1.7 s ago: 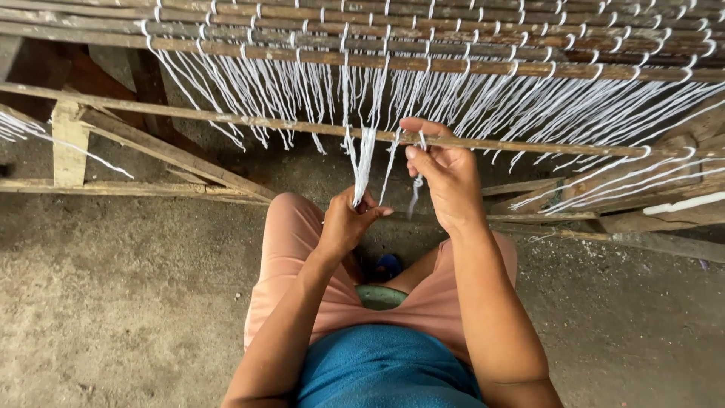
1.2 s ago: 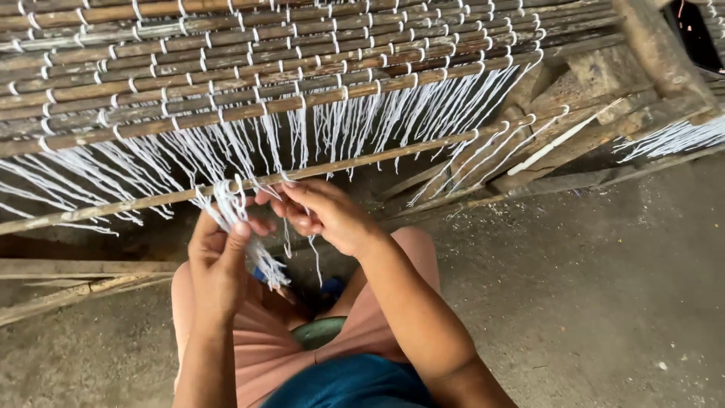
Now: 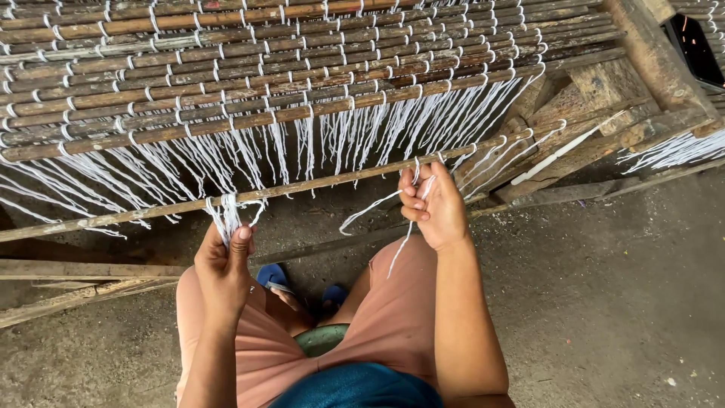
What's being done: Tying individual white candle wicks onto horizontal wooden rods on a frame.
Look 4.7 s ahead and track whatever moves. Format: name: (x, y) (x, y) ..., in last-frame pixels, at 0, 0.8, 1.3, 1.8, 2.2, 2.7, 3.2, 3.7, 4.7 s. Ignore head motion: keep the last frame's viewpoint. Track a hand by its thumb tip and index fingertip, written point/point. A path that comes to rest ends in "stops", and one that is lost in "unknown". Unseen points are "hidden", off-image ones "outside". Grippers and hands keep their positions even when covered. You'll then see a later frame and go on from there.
bunch of white wicks: (229, 221) (249, 220) (228, 212) (227, 209) (225, 205) (230, 209) stops
single white wick: (387, 198) (402, 183) (402, 183) (402, 183) (402, 183) (402, 183) (402, 183) hidden hidden
single white wick: hidden hidden (153, 261) (217, 236) (276, 228) (350, 219) (363, 195) (352, 203) (352, 203)
single white wick: hidden hidden hidden hidden (263, 232) (323, 216) (333, 212) (332, 204) (332, 204)
left hand: (243, 225)/(252, 231) (274, 236)/(274, 241) (253, 219)/(252, 222) (233, 220)/(246, 218) (233, 212)/(245, 210) (233, 214)/(245, 214) (234, 216)/(245, 215) (231, 219)/(238, 208) (235, 219)/(241, 216)
right hand: (430, 161)/(406, 182) (313, 270)/(316, 274) (254, 203)/(245, 202) (243, 205)/(242, 197) (295, 187)/(284, 174) (367, 173)/(355, 200) (373, 181)/(337, 208) (265, 251)/(270, 265) (258, 202)/(257, 202)

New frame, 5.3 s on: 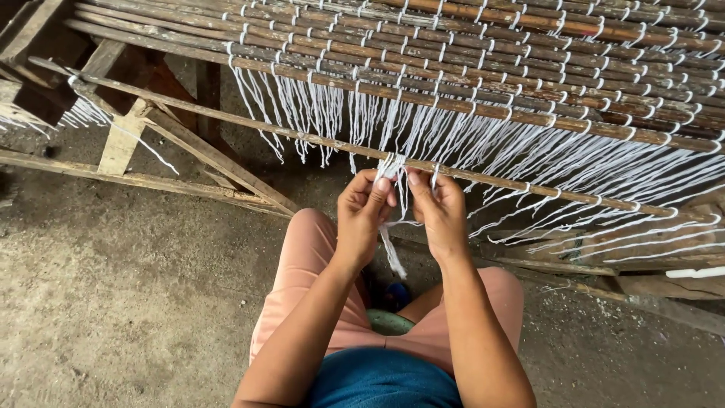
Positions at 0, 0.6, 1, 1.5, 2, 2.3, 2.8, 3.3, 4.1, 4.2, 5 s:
bunch of white wicks: (389, 177) (391, 175) (390, 174) (373, 179) (367, 178) (366, 180) (366, 177) stops
single white wick: (434, 181) (434, 185) (432, 184) (454, 178) (467, 203) (462, 194) (488, 203) stops
single white wick: hidden hidden hidden (429, 178) (425, 194) (420, 189) (441, 186) (457, 187) (463, 198) (458, 206) (417, 193)
left hand: (382, 176)/(391, 178) (391, 181)/(402, 185) (412, 179)/(397, 168) (376, 164)/(384, 171) (372, 168)/(380, 173) (370, 168)/(378, 170) (372, 169)/(379, 172) (373, 167)/(380, 170) (371, 168)/(379, 178) (368, 171)/(372, 188) (362, 179)/(370, 178)
right hand: (413, 178)/(406, 173) (398, 177)/(400, 168) (402, 178)/(403, 174) (432, 175)/(425, 166) (461, 184)/(431, 189) (466, 171)/(440, 183) (460, 177)/(451, 193) (439, 181)/(416, 198) (456, 194)/(421, 207) (432, 204)/(418, 216) (377, 226)/(368, 236)

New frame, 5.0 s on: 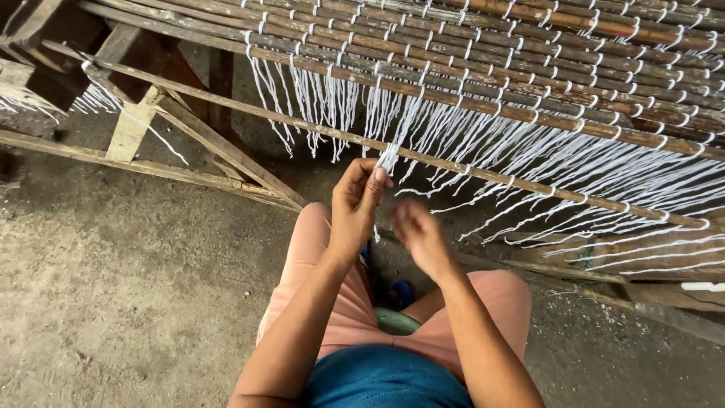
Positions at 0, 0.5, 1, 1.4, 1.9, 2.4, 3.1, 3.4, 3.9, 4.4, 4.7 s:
bunch of white wicks: (386, 164) (338, 148) (349, 165) (343, 162) (343, 158) (334, 155) (282, 134) (283, 140) (278, 151) stops
single white wick: hidden (384, 169) (398, 168) (408, 190) (413, 191) (383, 165) hidden hidden hidden hidden hidden
single white wick: hidden (376, 159) (373, 166) (390, 173) (389, 184) hidden hidden hidden hidden hidden hidden
left hand: (380, 171)/(388, 170) (335, 146)/(346, 146) (353, 173)/(360, 174) (347, 167)/(358, 167) (346, 167)/(355, 164) (326, 163)/(334, 155) (275, 140)/(279, 137) (269, 150)/(275, 147) (259, 155)/(267, 154) (268, 166)/(276, 166) (271, 162)/(273, 165)
right hand: (391, 220)/(381, 230) (412, 161)/(411, 157) (396, 168)/(395, 153) (417, 162)/(382, 170) (378, 209)/(368, 218) (349, 186)/(339, 199) (336, 199)/(331, 218) (341, 239)/(347, 245) (292, 144)/(290, 145) (315, 141)/(310, 146) (315, 140)/(311, 146)

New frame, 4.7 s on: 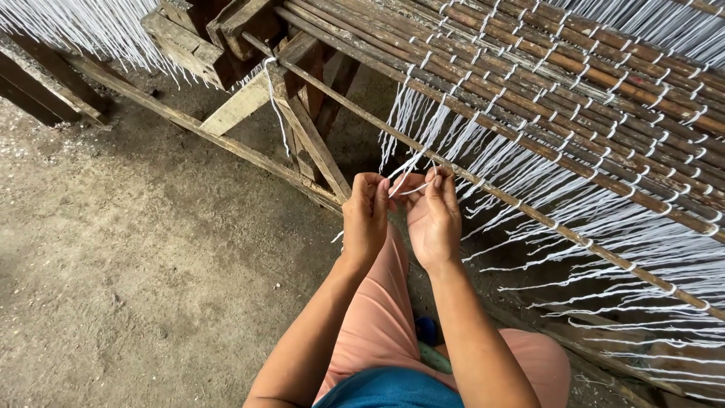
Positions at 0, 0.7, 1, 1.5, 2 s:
single white wick: (415, 189) (433, 191) (416, 190) (430, 192) (414, 189)
single white wick: hidden (378, 143) (388, 160) stops
left hand: (385, 184)/(385, 187) (362, 155)/(364, 157) (371, 166)/(373, 169) (423, 213)/(423, 202) (405, 225)/(407, 223)
right hand: (438, 177)/(430, 180) (439, 188)/(417, 189) (402, 208)/(385, 203) (399, 234)/(399, 231) (405, 230)/(401, 234)

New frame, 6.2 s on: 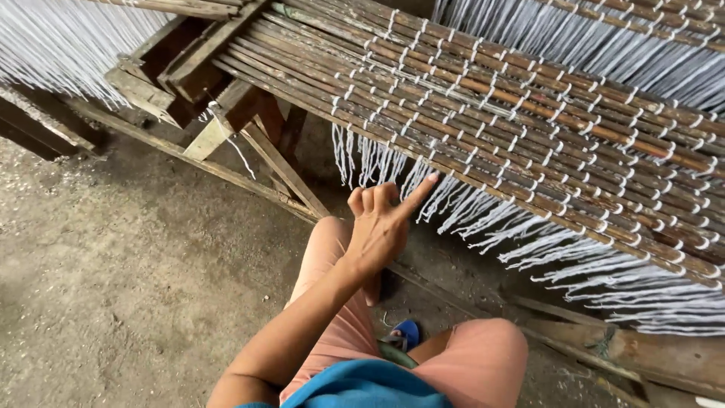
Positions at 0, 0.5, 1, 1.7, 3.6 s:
thin wooden rod: (476, 185) (490, 202) (473, 198) (474, 195) (460, 193)
left hand: (394, 214)/(429, 181) (428, 220)/(472, 196) (483, 239)/(553, 231) (561, 261)/(656, 263) (282, 116)/(315, 34)

